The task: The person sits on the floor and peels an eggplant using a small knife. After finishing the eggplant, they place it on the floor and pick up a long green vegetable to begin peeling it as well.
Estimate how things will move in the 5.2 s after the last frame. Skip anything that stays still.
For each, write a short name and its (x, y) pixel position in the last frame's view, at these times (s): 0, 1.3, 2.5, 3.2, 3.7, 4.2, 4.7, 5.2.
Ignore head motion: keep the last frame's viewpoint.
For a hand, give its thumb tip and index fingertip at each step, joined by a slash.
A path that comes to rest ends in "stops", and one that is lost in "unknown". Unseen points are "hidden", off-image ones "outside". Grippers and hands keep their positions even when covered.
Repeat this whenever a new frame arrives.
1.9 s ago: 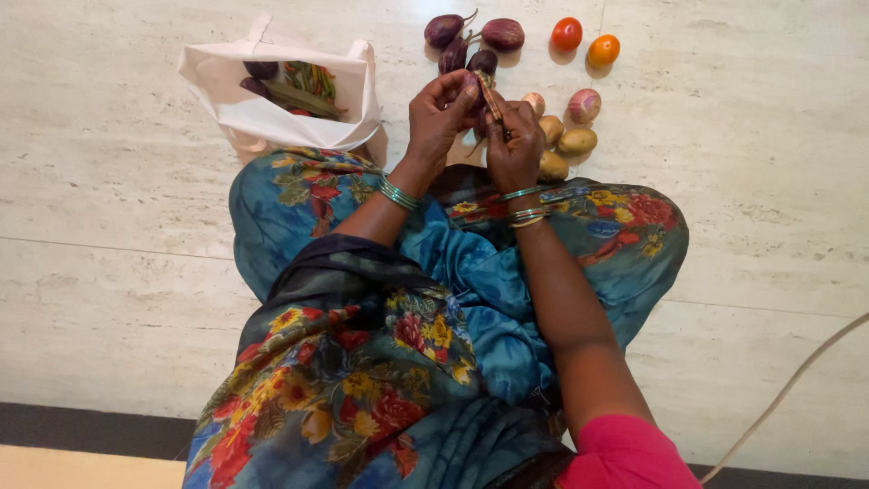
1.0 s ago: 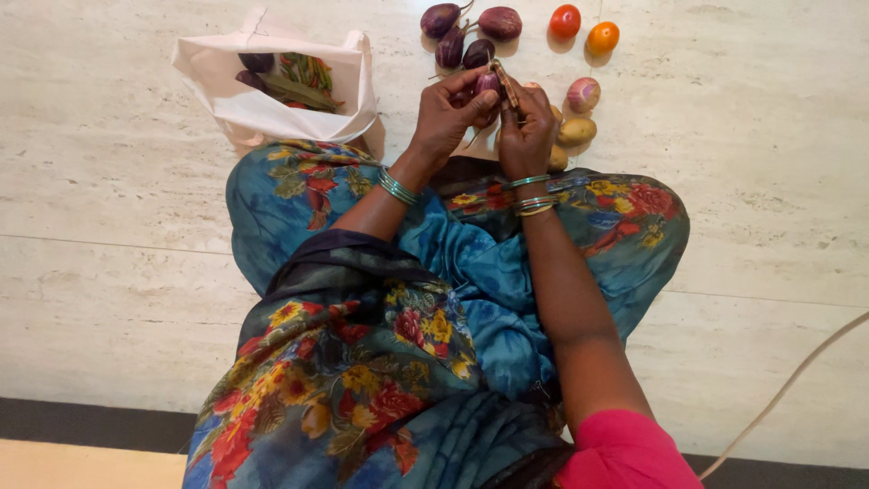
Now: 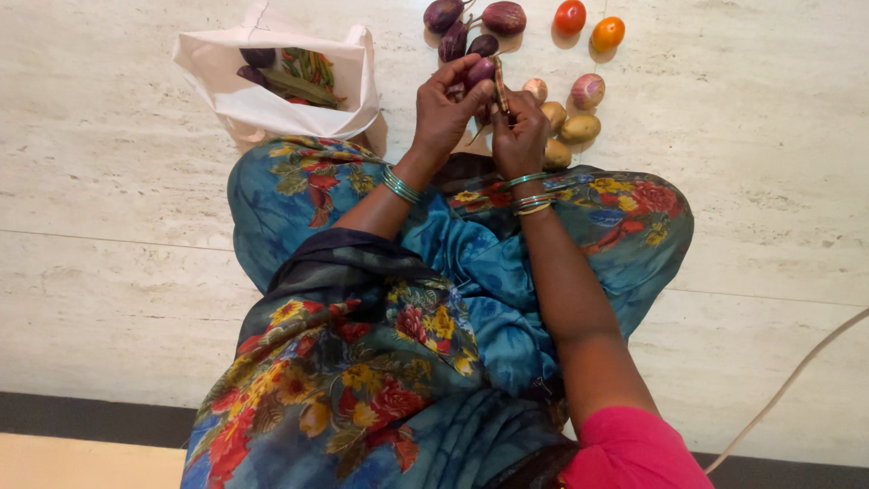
small purple eggplant: (481, 73) (472, 84) (468, 79) (478, 79) (479, 81) (486, 84) (487, 90) (478, 85)
left hand: (488, 84)/(479, 57) (484, 86)/(475, 73) (476, 82)/(471, 66) (475, 77)/(477, 68) (466, 76)/(472, 67) (488, 92)/(486, 69) (495, 99)/(489, 76) (487, 91)/(479, 71)
right hand: (492, 105)/(490, 101) (481, 118)/(488, 118) (484, 102)/(488, 83) (490, 99)/(493, 77) (492, 97)/(492, 79) (503, 92)/(503, 75) (508, 90)/(501, 85) (496, 97)/(495, 87)

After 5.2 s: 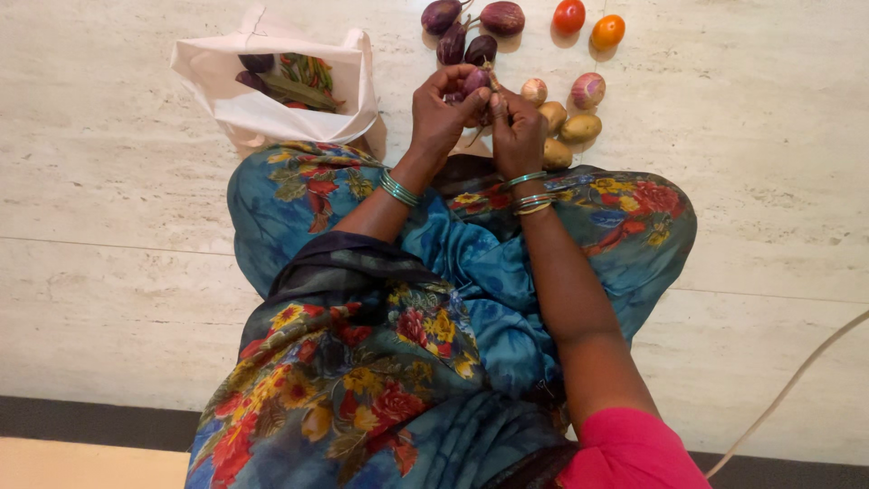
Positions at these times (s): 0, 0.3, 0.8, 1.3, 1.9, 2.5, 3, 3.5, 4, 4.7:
small purple eggplant: (477, 83) (488, 83) (497, 95) (509, 106) (480, 77) (478, 74) (482, 76) (482, 87) stops
small knife: (494, 86) (505, 81) (512, 77) (539, 79) (500, 82) (498, 80) (503, 81) (501, 83) stops
left hand: (485, 89)/(477, 68) (484, 88)/(485, 67) (497, 95)/(504, 83) (501, 101)/(515, 86) (478, 79)/(480, 58) (470, 75)/(472, 58) (485, 87)/(478, 52) (496, 95)/(489, 64) (490, 94)/(483, 67) (490, 95)/(481, 67)
right hand: (494, 94)/(494, 84) (507, 87)/(496, 81) (517, 81)/(508, 84) (551, 78)/(542, 69) (501, 88)/(502, 74) (495, 91)/(497, 67) (503, 88)/(502, 68) (502, 89)/(500, 73) stops

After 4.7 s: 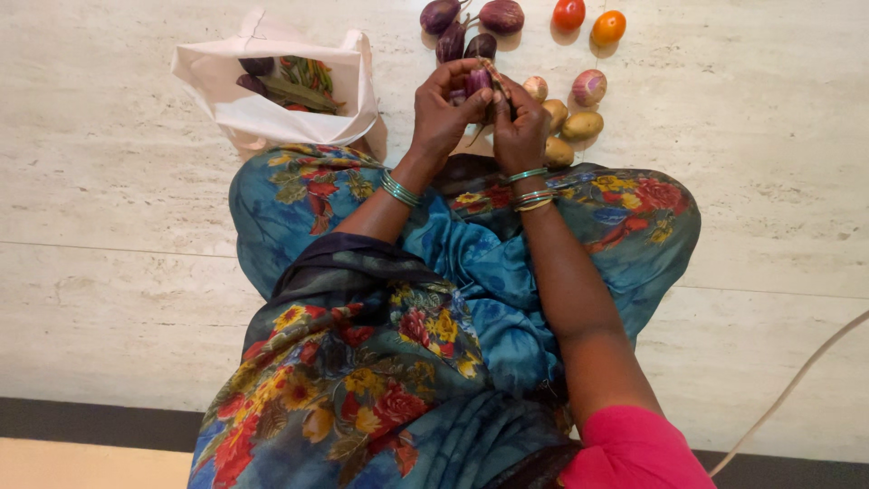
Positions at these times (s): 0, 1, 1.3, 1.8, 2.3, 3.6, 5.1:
left hand: (488, 91)/(480, 63) (473, 76)/(465, 50) (490, 93)/(483, 66) (473, 79)/(462, 56) (470, 73)/(457, 48) (473, 84)/(465, 52) (480, 80)/(469, 54)

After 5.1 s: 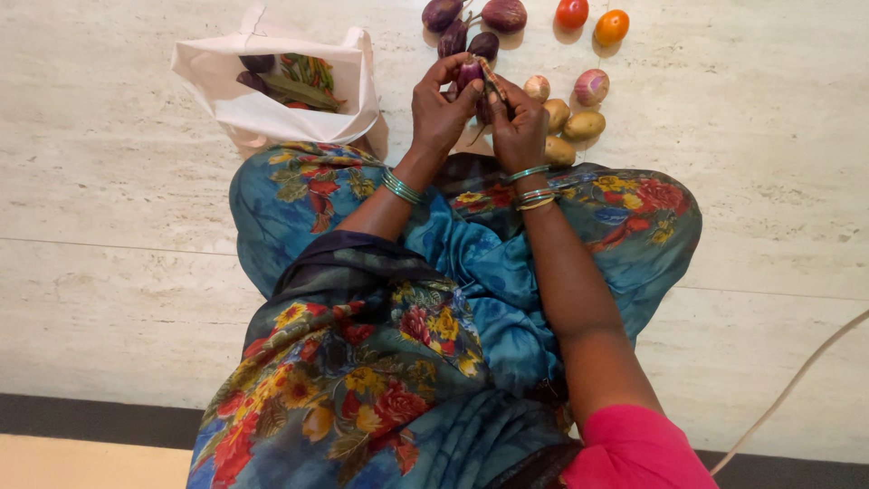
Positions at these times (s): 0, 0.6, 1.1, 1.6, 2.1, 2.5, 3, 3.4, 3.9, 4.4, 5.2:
left hand: (481, 80)/(470, 54) (480, 84)/(467, 54) (484, 89)/(475, 59) (489, 89)/(477, 62) (485, 86)/(467, 62) (484, 93)/(471, 73) (470, 77)/(465, 56) (492, 92)/(478, 67) (492, 92)/(479, 69) (483, 83)/(469, 68) (483, 84)/(468, 65)

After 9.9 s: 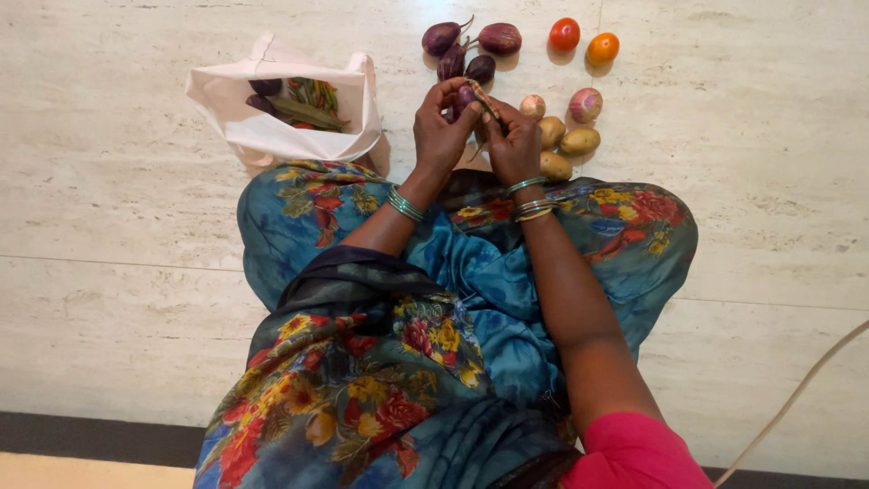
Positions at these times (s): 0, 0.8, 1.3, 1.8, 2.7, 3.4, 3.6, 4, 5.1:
small purple eggplant: (464, 99) (464, 102) (469, 105) (470, 106) (480, 110) (471, 102) stops
left hand: (477, 105)/(465, 82) (467, 104)/(453, 81) (486, 114)/(473, 83) (487, 114)/(473, 86) (492, 118)/(484, 90) (475, 105)/(470, 88) stops

